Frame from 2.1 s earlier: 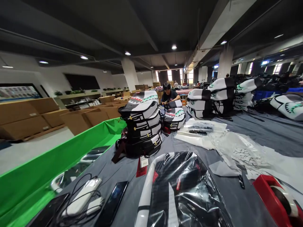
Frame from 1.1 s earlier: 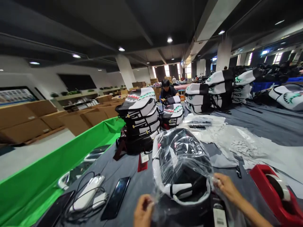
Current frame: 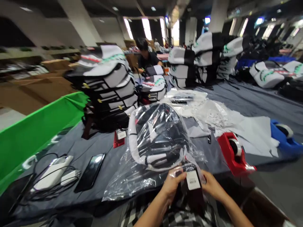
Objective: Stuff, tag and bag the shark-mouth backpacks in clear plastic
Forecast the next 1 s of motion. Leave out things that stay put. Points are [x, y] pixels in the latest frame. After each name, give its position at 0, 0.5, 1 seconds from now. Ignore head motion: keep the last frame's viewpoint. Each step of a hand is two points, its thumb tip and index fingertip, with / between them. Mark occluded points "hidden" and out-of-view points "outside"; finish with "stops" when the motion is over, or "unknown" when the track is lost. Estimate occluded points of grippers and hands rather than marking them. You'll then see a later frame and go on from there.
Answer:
black and white shark-mouth backpack: [159, 139] [151, 142] [151, 142]
clear plastic bag: [155, 150] [148, 152] [148, 152]

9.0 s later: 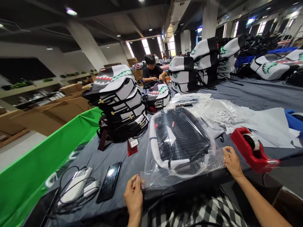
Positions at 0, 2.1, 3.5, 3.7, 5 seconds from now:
black and white shark-mouth backpack: [180, 139] [179, 139] [174, 136] [174, 136] [178, 142]
clear plastic bag: [181, 148] [180, 146] [175, 144] [175, 144] [178, 147]
left hand: [137, 176]/[136, 177] [181, 162]/[181, 164] [181, 160]/[179, 166] [182, 161]/[179, 166] [162, 164]/[162, 166]

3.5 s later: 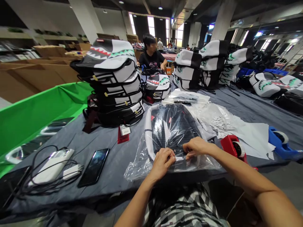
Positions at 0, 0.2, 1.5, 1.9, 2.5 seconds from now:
black and white shark-mouth backpack: [171, 132] [171, 132] [174, 139] stops
left hand: [175, 157]/[172, 162] [175, 157]/[172, 162] [156, 157]/[155, 160] stops

